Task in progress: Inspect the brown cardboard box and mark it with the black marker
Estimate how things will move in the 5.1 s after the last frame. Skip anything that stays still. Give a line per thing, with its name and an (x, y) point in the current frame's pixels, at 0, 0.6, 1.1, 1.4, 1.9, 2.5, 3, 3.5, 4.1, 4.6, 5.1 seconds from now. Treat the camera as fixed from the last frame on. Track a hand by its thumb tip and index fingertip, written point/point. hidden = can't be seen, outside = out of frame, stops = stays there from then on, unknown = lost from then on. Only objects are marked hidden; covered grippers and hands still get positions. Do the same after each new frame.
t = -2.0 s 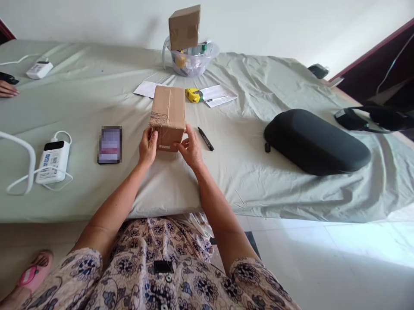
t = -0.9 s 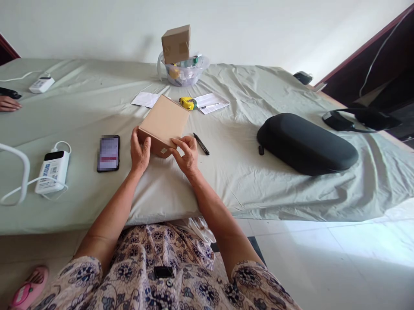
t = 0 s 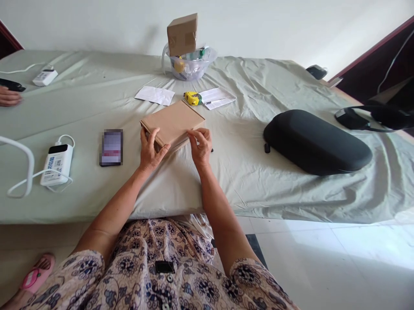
brown cardboard box with black scribbles: (172, 125) (173, 128) (169, 125) (167, 123) (171, 122) (164, 120) (164, 128) (157, 125) (171, 125) (171, 129) (165, 121)
left hand: (170, 146)/(159, 129) (156, 139)/(153, 127) (153, 137)/(144, 124) (148, 135)/(136, 120) (165, 143)/(139, 124) (163, 142)/(133, 124) (148, 131)/(138, 137) (152, 136)/(142, 122) (173, 150)/(167, 134) (168, 148)/(164, 133) (148, 136)/(145, 123)
right hand: (189, 134)/(186, 132) (202, 129)/(203, 127) (194, 133)/(194, 133) (197, 131)/(194, 132) (177, 138)/(203, 126) (192, 135)/(193, 130) (189, 135)/(193, 148) (165, 151)/(167, 155) (164, 146)/(172, 138) (201, 130)/(195, 132) (195, 132)/(189, 129)

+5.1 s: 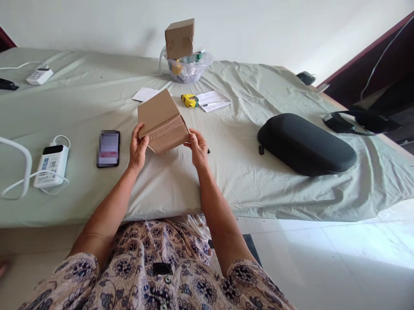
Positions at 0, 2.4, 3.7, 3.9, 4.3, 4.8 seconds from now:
brown cardboard box with black scribbles: (163, 122) (165, 124) (169, 129) (170, 130) (169, 131) (163, 131)
right hand: (192, 134)/(186, 131) (197, 133)/(194, 127) (173, 139)/(179, 142) (184, 136)/(188, 138) (200, 133)/(198, 137) (189, 136)/(194, 128)

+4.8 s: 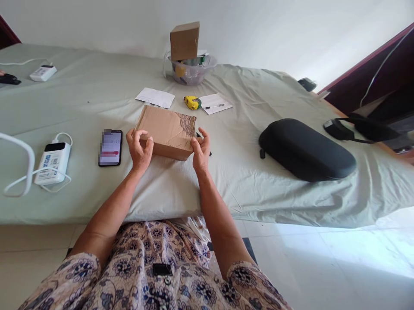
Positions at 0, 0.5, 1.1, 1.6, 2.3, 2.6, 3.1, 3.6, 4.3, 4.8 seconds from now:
brown cardboard box with black scribbles: (166, 132) (176, 131) (169, 130) (169, 130) (168, 129) stops
black marker: (210, 153) (210, 153) (210, 153) (210, 153) (210, 153) (202, 142) (211, 136) (217, 143) (197, 149) (198, 151)
left hand: (149, 139)/(146, 133) (153, 148)/(147, 130) (153, 142)/(139, 132) (153, 141)/(139, 132) (149, 142)/(136, 129) (156, 141)/(147, 128) (186, 135)/(179, 122) (179, 134)/(176, 122) (172, 134)/(174, 124) (172, 134)/(174, 125)
right hand: (193, 137)/(197, 130) (205, 134)/(203, 139) (189, 138)/(200, 125) (185, 137)/(196, 127) (206, 137)/(209, 129) (204, 149)/(200, 139) (213, 136)/(207, 132) (215, 140)/(215, 138) (190, 144)/(188, 146) (191, 145)/(187, 145)

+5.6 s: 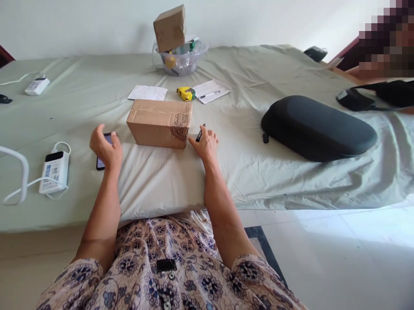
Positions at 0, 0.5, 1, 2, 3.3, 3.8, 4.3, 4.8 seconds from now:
black smartphone: (106, 150) (112, 151) (119, 154) (146, 151) (113, 154) (112, 157) stops
left hand: (113, 136)/(103, 126) (106, 146)/(105, 148) (109, 148)/(111, 145) (132, 146)/(131, 145) (101, 147)/(98, 149) unknown
right hand: (189, 137)/(199, 127) (194, 129)/(198, 122) (181, 142)/(187, 123) (168, 183)/(156, 170) (175, 148)/(177, 148) (197, 126)/(194, 134) (187, 131)/(196, 117) (176, 143)/(184, 123)

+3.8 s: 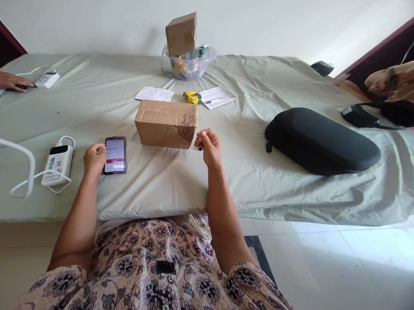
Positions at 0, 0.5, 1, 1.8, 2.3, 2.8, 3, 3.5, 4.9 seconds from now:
brown cardboard box with black scribbles: (166, 124) (166, 124) (161, 128) (163, 127) (159, 118) (175, 114) (172, 113) (171, 114) (159, 113)
right hand: (202, 129)/(198, 137) (191, 134)/(202, 120) (180, 144)/(189, 126) (186, 138)/(188, 133) (192, 135)/(192, 129) (189, 135)/(202, 119) (180, 141)/(186, 126) (181, 148)/(186, 128) (172, 149)/(181, 128)

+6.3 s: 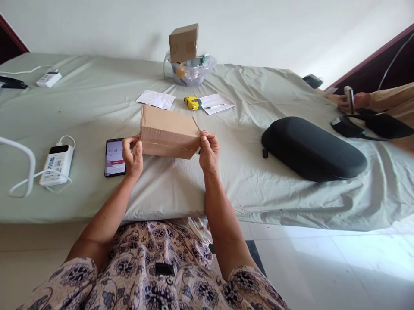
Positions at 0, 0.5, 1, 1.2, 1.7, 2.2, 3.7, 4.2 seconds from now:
brown cardboard box with black scribbles: (169, 132) (168, 135) (164, 135) (168, 133) (170, 139) stops
left hand: (138, 142)/(136, 140) (159, 144)/(139, 133) (152, 144)/(136, 133) (153, 147)/(137, 133) (146, 142)/(132, 128) (140, 142)/(135, 127) (151, 144)/(139, 136) (144, 143)/(133, 132)
right hand: (203, 137)/(200, 137) (174, 144)/(187, 143) (194, 140)/(197, 136) (198, 137)/(202, 130) (201, 138)/(202, 126) (203, 139)/(201, 142) (199, 142)/(199, 142) (200, 138)/(203, 128)

